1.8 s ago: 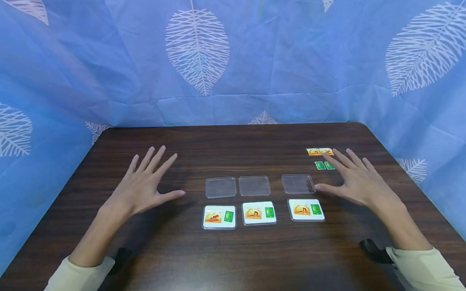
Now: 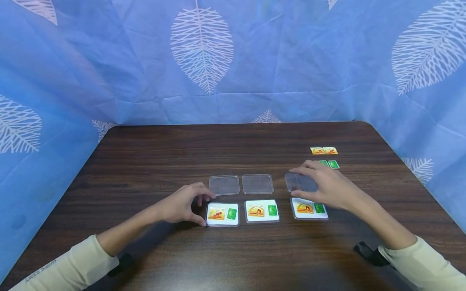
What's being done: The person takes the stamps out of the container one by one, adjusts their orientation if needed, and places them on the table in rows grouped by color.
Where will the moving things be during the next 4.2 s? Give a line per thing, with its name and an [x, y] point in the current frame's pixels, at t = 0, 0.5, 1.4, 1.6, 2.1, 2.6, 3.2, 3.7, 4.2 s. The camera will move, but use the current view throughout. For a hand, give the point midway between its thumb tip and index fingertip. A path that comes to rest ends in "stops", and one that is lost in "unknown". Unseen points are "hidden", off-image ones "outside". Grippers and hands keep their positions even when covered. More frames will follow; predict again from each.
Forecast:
right hand: [297, 184] [283, 186] [258, 197] [252, 199] [236, 208] [227, 210] stops

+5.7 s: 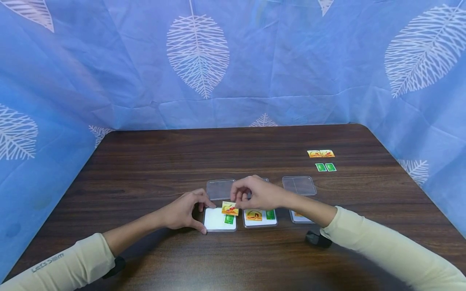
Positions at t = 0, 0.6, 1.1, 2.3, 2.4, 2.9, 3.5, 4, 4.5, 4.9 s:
orange and yellow stamp: [230, 209] [250, 194] [262, 188] [283, 174] [286, 171] [300, 163] [316, 156] [330, 150] [338, 150] [341, 152]
right hand: [240, 204] [261, 191] [272, 184] [295, 169] [297, 167] [311, 163] [327, 156] [342, 149] [348, 149] [351, 150]

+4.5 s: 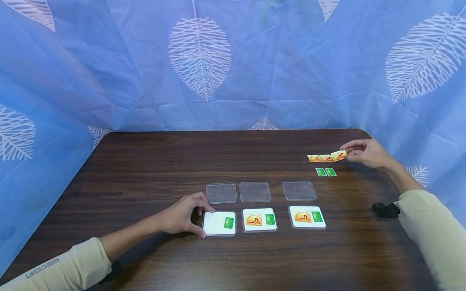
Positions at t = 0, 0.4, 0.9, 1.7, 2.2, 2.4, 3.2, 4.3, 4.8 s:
right hand: [349, 154] [351, 155] [350, 155] [350, 157] [350, 156] [350, 156] [350, 156] [294, 175] [262, 199]

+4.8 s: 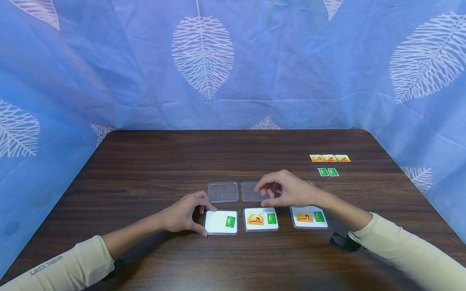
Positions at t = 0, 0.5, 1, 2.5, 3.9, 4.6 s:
green stamp: [231, 221] [231, 221] [231, 221] [231, 221] [265, 193] [295, 177]
right hand: [264, 199] [246, 212] [237, 221] [236, 222] [271, 190] [304, 175]

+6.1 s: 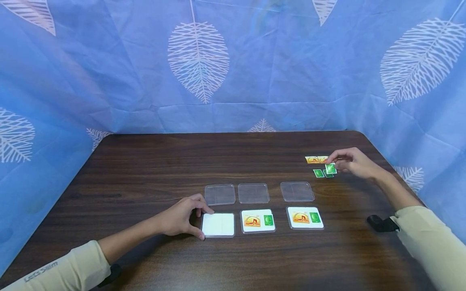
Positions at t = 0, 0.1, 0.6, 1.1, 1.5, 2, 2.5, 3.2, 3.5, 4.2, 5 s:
left hand: [216, 226] [216, 226] [216, 226] [217, 226] [216, 226] [216, 226] [216, 227] [216, 226] [216, 226] [216, 225] [241, 218]
right hand: [337, 164] [339, 163] [343, 165] [343, 167] [342, 169] [342, 171] [341, 171] [342, 170] [342, 168] [313, 181] [294, 192]

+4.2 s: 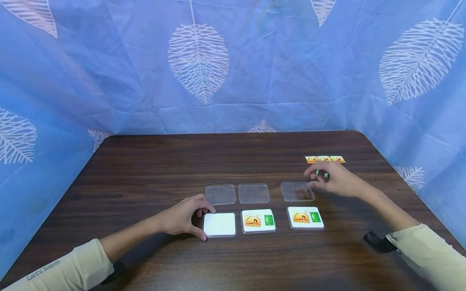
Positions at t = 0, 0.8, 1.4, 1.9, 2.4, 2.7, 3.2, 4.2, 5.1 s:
left hand: [217, 225] [241, 218] [252, 221] [254, 222] [254, 223] stops
right hand: [314, 181] [294, 192] [284, 197] [279, 200] [277, 201] [275, 203] [267, 212] [258, 219] [258, 220]

